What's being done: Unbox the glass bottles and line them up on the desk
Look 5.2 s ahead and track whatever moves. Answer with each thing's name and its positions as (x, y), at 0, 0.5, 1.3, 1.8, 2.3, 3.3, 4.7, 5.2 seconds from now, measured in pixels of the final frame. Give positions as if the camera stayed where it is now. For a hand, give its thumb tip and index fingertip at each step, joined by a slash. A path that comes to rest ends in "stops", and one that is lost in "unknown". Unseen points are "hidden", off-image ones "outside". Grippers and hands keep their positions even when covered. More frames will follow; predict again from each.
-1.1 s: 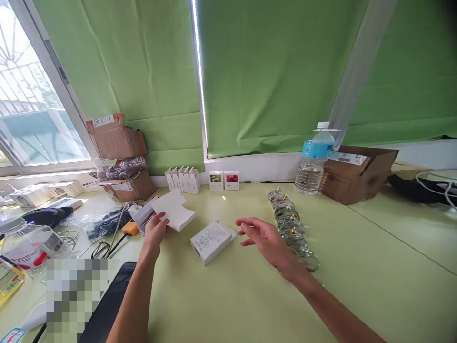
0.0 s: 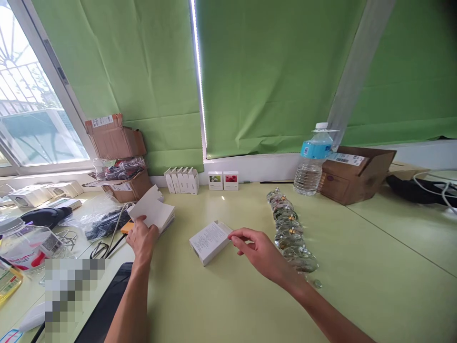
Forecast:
small white printed box: (210, 242) (210, 242) (210, 242) (210, 242) (210, 242) (222, 217) (201, 182) (201, 182)
left hand: (153, 228)/(145, 218) (152, 231)/(146, 222) (151, 229)/(141, 227) (152, 230)/(144, 231) (181, 216)/(178, 219) (215, 233)/(222, 231) (217, 199)/(215, 196) (216, 183)/(218, 172)
right hand: (233, 237)/(229, 241) (231, 243)/(224, 247) (231, 249)/(226, 256) (231, 252)/(226, 258) (230, 258)/(226, 263) (232, 249)/(226, 230) (218, 268)/(218, 262) unknown

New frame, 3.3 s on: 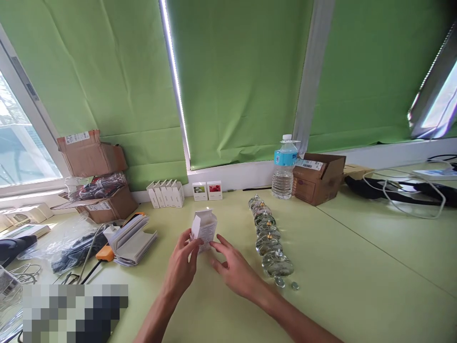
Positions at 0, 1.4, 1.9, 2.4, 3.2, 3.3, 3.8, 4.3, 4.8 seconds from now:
small white printed box: (204, 230) (185, 195) stops
small white box with green picture: (200, 191) (200, 191) (203, 191) (205, 203) (212, 251) (213, 253) (209, 250) (212, 251) (206, 247)
left hand: (197, 247)/(204, 244) (201, 210)/(200, 208) (200, 194)/(202, 183) (204, 206)/(205, 202) (219, 260)/(212, 232) (221, 262)/(213, 234) (220, 267)/(209, 232) (218, 267)/(211, 236) (215, 262)/(205, 232)
right hand: (214, 262)/(208, 243) (202, 285)/(202, 277) unknown

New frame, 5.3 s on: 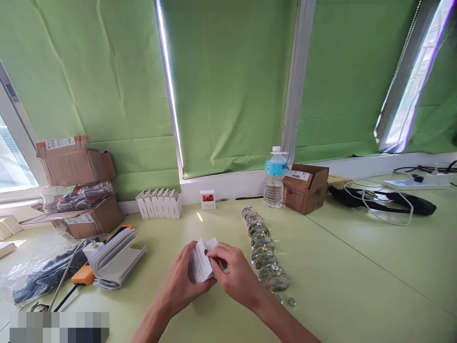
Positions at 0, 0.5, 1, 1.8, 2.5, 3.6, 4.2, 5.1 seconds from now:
small white box with green picture: (201, 262) (201, 262) (204, 268) (204, 275) (206, 279) (204, 276) (197, 274) (165, 275)
left hand: (210, 278)/(200, 246) (208, 278)/(201, 247) (214, 288)/(207, 255) (215, 302)/(210, 259) (215, 309)/(210, 262) (215, 305)/(209, 260) (206, 295)/(201, 258) (219, 280)/(220, 265)
right hand: (214, 261)/(206, 265) (215, 269)/(209, 270) (216, 273)/(210, 270) (213, 283)/(209, 283) (209, 292)/(210, 292) (206, 286)/(208, 285) (214, 271)/(216, 272) (224, 264)/(234, 270)

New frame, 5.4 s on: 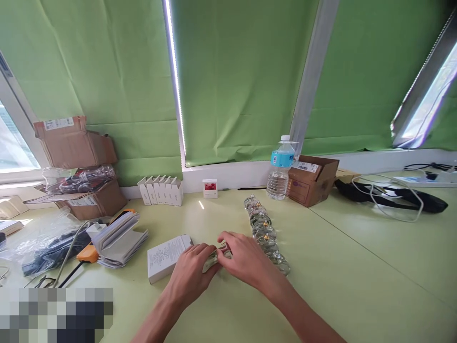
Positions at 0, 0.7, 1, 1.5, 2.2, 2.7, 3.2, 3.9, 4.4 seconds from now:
round glass bottle: (211, 259) (211, 260) (213, 258) (210, 252) (209, 257) (209, 257) (211, 254) (214, 247) (223, 215)
silver bottle cap: (224, 249) (222, 246) (225, 238) (231, 269) hidden hidden (228, 218) stops
left hand: (220, 263)/(220, 256) (219, 263)/(219, 256) (216, 261)/(216, 254) (210, 255)/(210, 250) (214, 259)/(216, 254) (214, 258)/(214, 261) (214, 256)/(213, 259) (212, 249)/(212, 239) (223, 216)/(223, 211)
right hand: (222, 250)/(221, 248) (221, 249)/(216, 248) (220, 241)/(220, 239) (238, 273)/(231, 270) (212, 246)/(214, 250) (214, 244)/(211, 251) (215, 234)/(211, 239) (239, 269)/(235, 276) (237, 271)/(229, 270)

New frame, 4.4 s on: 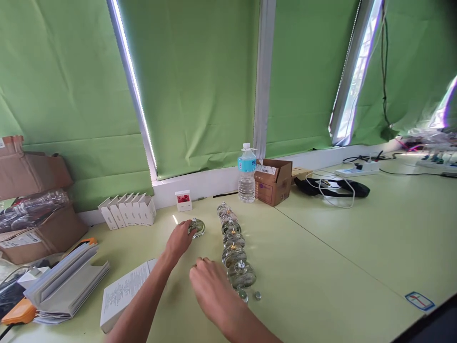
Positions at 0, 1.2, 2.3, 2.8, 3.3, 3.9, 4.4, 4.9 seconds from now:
small white box with green picture: (125, 295) (125, 295) (125, 295) (125, 295) (125, 295) (141, 291) (127, 299) (127, 299)
white cardboard insert: hidden hidden hidden hidden hidden (159, 257) (160, 237) (153, 252)
right hand: (205, 290)/(197, 292) (196, 231)/(192, 234) (203, 236)/(200, 231) (179, 244)/(179, 245) (157, 270)/(168, 277) (172, 245)/(173, 253) (178, 223)/(177, 232) (170, 225)/(162, 232)

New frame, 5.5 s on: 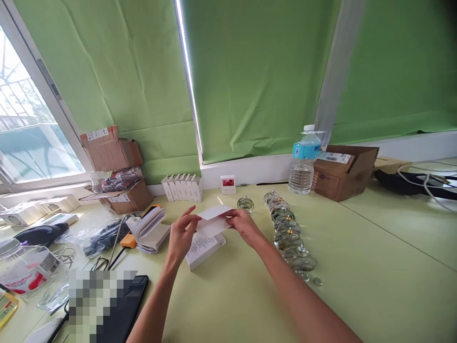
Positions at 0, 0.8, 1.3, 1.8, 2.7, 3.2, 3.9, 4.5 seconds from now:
small white box with green picture: (203, 248) (203, 248) (203, 248) (203, 248) (203, 248) (203, 248) (204, 245) (209, 223)
white cardboard insert: (213, 220) (160, 210) (152, 214) (150, 216) (150, 220) (152, 224) stops
left hand: (199, 221)/(201, 221) (159, 222)/(158, 218) (152, 232)/(146, 223) (148, 226)/(144, 226) (150, 229)/(145, 228) (153, 239)/(148, 237) (147, 237)/(140, 232) (204, 231)/(198, 215)
right hand: (227, 223)/(219, 217) (228, 212)/(224, 215) (227, 215)/(223, 218) (225, 219)/(221, 222) (222, 226)/(219, 230) (222, 230)/(220, 237) (210, 247)/(220, 249) (218, 224)/(212, 223)

